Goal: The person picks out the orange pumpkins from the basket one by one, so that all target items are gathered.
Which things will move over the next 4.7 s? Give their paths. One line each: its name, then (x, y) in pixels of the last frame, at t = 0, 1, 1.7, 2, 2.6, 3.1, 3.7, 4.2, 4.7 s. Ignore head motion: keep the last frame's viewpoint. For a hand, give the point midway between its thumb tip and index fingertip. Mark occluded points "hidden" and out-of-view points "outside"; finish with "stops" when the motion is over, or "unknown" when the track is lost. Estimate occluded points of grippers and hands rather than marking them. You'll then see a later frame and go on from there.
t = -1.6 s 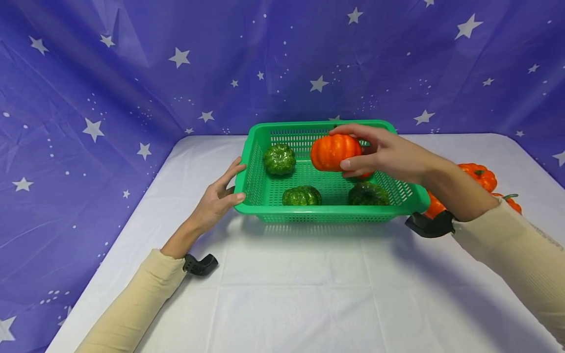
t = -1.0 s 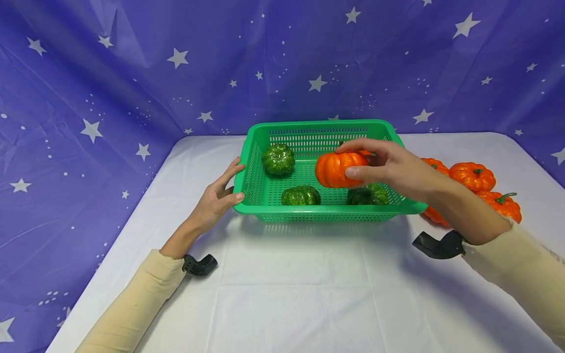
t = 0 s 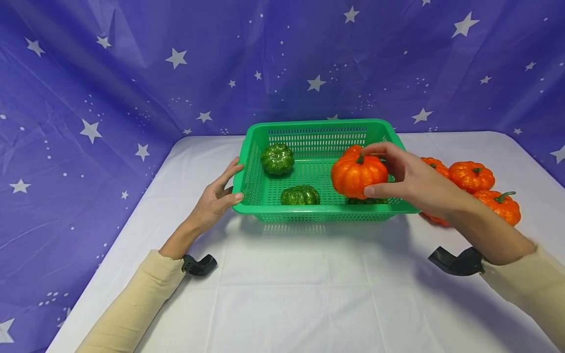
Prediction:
orange pumpkin: (359, 176) (416, 200) (460, 218) (467, 227) (467, 243) (470, 249) (471, 248) (470, 247) (465, 247)
right hand: (361, 172) (418, 197) (467, 214) (473, 225) (473, 239) (474, 244) (474, 243) (472, 241) (476, 233)

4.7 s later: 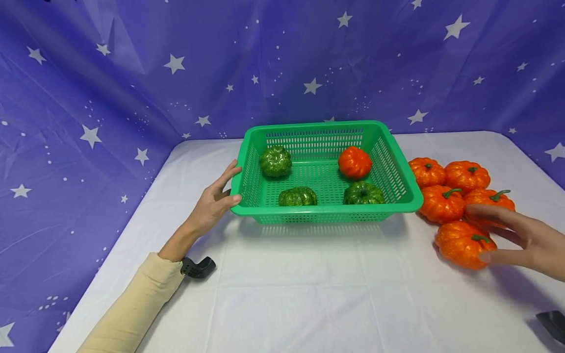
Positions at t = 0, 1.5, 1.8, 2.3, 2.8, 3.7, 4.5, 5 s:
orange pumpkin: (354, 164) (354, 164) (354, 164) (354, 164) (354, 164) (345, 164) (341, 161) (338, 161)
right hand: (472, 232) (377, 136) (360, 129) (340, 135) (336, 146) (338, 160) (334, 156) (330, 154)

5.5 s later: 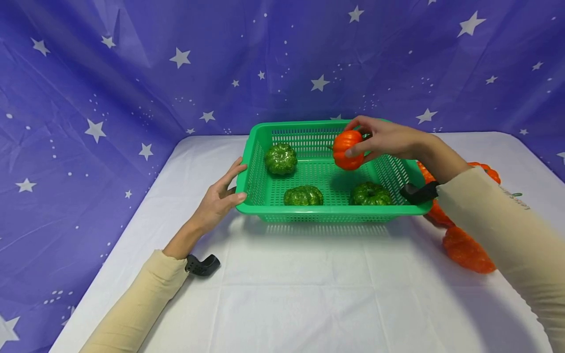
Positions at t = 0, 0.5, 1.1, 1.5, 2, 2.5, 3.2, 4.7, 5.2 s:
orange pumpkin: (350, 150) (359, 149) (366, 155) (376, 156) (392, 165) (420, 181) (463, 193) hidden hidden
right hand: (344, 143) (352, 142) (367, 150) (373, 150) (393, 161) (419, 178) (467, 186) unknown

